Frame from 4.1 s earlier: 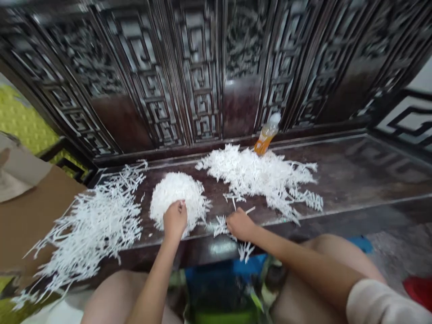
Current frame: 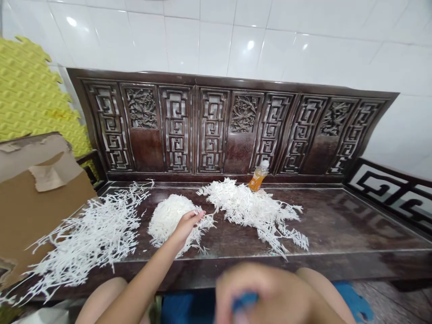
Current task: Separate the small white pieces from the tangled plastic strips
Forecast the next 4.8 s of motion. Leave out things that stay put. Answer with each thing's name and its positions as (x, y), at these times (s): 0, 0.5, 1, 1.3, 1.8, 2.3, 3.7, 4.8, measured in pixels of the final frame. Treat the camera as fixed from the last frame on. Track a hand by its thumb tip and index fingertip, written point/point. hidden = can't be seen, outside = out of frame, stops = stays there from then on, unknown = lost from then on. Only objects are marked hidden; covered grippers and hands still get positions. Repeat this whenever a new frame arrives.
white branched plastic strip: (206, 221) (213, 225) (214, 223) (216, 220) (217, 222) (218, 221) (221, 222) (222, 218)
left hand: (204, 211)/(205, 214) (212, 218)/(214, 226) (212, 222)/(212, 227) (214, 226)/(212, 226) (218, 233)/(219, 239) (219, 232)/(216, 244) (219, 234)/(219, 244) (193, 219)/(195, 223)
right hand: (240, 315)/(217, 318) (218, 217)/(210, 223) (217, 224)/(220, 234) (216, 225)/(217, 234) (217, 225)/(217, 236) (221, 219)/(222, 231) (218, 223)/(221, 234) (225, 217)/(227, 227)

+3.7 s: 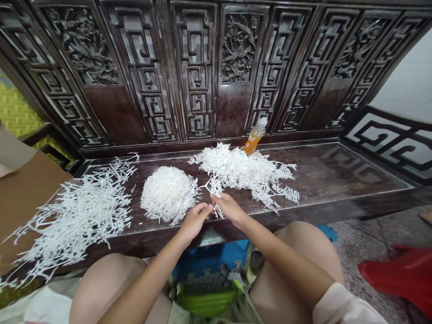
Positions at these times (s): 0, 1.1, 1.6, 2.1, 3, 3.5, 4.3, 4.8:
white branched plastic strip: (213, 193) (215, 188) (212, 191) (210, 192) (208, 193) (206, 198) stops
left hand: (212, 205)/(213, 213) (183, 192)/(186, 196) (167, 187)/(167, 185) (203, 204)/(208, 203) (201, 197)/(202, 206) (205, 200)/(206, 208) (204, 198)/(206, 203) (204, 201)/(204, 205)
right hand: (210, 194)/(214, 203) (218, 187)/(220, 196) (216, 190)/(217, 200) (218, 186)/(208, 193) (215, 193)/(219, 212) (211, 202)/(211, 204) (211, 200)/(211, 204) (209, 201)/(215, 208)

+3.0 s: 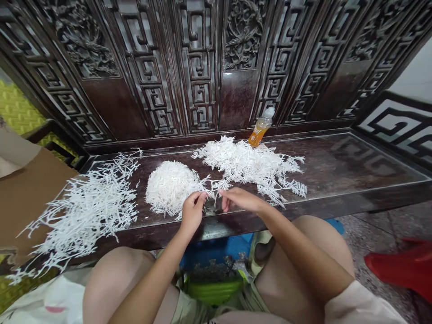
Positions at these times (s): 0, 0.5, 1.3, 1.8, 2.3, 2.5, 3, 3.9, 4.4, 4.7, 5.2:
white branched plastic strip: (213, 188) (211, 193) (209, 192) (211, 193) (211, 193) (210, 193) (217, 192) (213, 195) (254, 188) (220, 191) (215, 195)
left hand: (205, 192)/(207, 200) (210, 195)/(211, 203) (209, 193)/(211, 198) (209, 196)/(209, 200) (205, 196)/(204, 201) (201, 194)/(202, 199) (214, 195)/(216, 200) (213, 201)/(213, 204) (208, 208)/(209, 213) (207, 200)/(206, 199) (210, 196)/(209, 205)
right hand: (220, 189)/(224, 207) (216, 197)/(216, 199) (216, 195)/(216, 199) (214, 196)/(220, 203) (215, 193)/(221, 204) (216, 192)/(222, 203) (221, 193)/(224, 200) (218, 193)/(219, 199) (240, 171)/(240, 181) (223, 189)/(224, 196) (216, 198)/(219, 203)

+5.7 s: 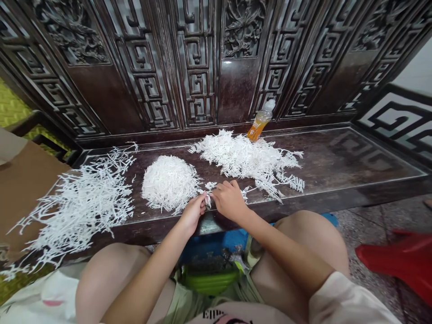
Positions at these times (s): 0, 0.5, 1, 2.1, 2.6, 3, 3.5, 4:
white branched plastic strip: (212, 192) (212, 191) (239, 176) (210, 191) (211, 188) (214, 187) (216, 186) (210, 185)
left hand: (208, 192)/(204, 201) (210, 193)/(211, 206) (219, 203)/(216, 219) (206, 188)/(208, 192) (206, 191)/(204, 201) (211, 193)/(211, 204) (213, 194)/(213, 205) (208, 192)/(198, 185)
right hand: (213, 194)/(217, 197) (215, 187)/(219, 196) (234, 170)/(234, 178) (210, 191)/(212, 198) (213, 186)/(215, 193) (218, 183)/(219, 190) (220, 183)/(218, 188) (214, 186)/(216, 194)

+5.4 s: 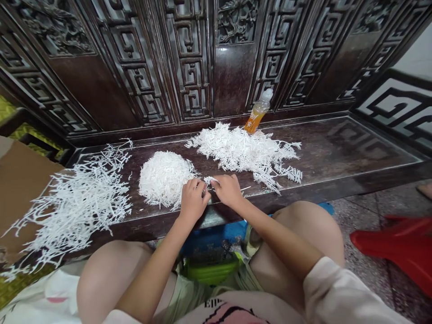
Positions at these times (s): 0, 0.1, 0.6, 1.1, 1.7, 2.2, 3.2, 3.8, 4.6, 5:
white branched plastic strip: (210, 183) (210, 182) (227, 169) (212, 180) (208, 184) (210, 180) (236, 165) (214, 183) (208, 183) (209, 183)
left hand: (205, 191)/(206, 191) (206, 190)/(208, 191) (205, 193)/(206, 195) (185, 179)/(182, 177) (200, 186)/(201, 184) (201, 187)/(203, 187) (208, 200)/(208, 198) (206, 188)/(206, 185) (199, 184)/(202, 188) (204, 187)/(203, 189)
right hand: (213, 180)/(215, 187) (213, 179)/(215, 186) (229, 163)/(227, 171) (216, 177)/(217, 185) (211, 182)/(214, 190) (213, 178)/(214, 184) (237, 159)/(235, 165) (216, 181)/(216, 189) (209, 184)/(212, 191) (210, 183)/(212, 190)

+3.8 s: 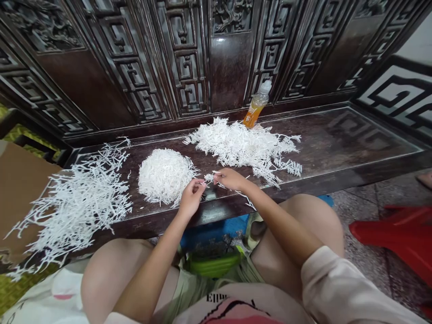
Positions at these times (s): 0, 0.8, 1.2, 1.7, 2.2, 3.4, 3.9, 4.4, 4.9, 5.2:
white branched plastic strip: (213, 179) (208, 179) (209, 180) (209, 177) (212, 176) (213, 174) (208, 179) (207, 180) (205, 182) (218, 179)
left hand: (205, 184)/(205, 182) (198, 181)/(201, 185) (203, 183)/(202, 185) (205, 184)/(203, 186) (209, 186)/(206, 188) (171, 175)/(172, 173) (207, 187)/(206, 178) (202, 186)/(204, 188) (193, 181)/(194, 187) (156, 178)/(160, 180)
right hand: (215, 177)/(215, 185) (208, 180)/(211, 187) (209, 180)/(212, 186) (211, 176)/(214, 182) (211, 172)/(212, 178) (213, 173)/(217, 179) (210, 183)/(212, 185) (208, 185)/(212, 187) (207, 180)/(213, 188) (221, 174)/(226, 181)

